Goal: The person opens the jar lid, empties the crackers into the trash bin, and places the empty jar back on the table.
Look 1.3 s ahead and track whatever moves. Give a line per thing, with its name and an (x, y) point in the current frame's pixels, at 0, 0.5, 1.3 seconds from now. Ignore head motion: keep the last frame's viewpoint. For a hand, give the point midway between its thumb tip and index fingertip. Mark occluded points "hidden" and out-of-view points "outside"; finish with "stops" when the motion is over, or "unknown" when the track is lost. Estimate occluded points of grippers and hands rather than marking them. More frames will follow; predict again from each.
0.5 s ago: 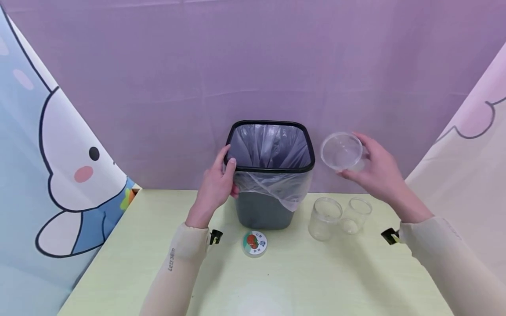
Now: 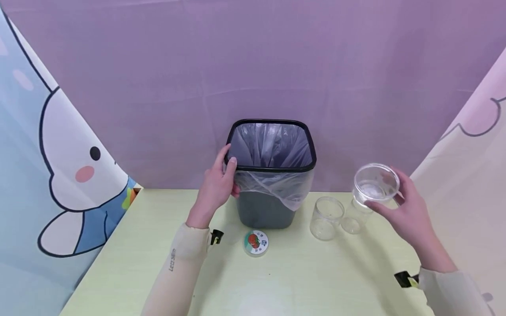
clear plastic jar: (375, 187) (380, 221) (362, 246)
right hand: (377, 186) (384, 222) (366, 245)

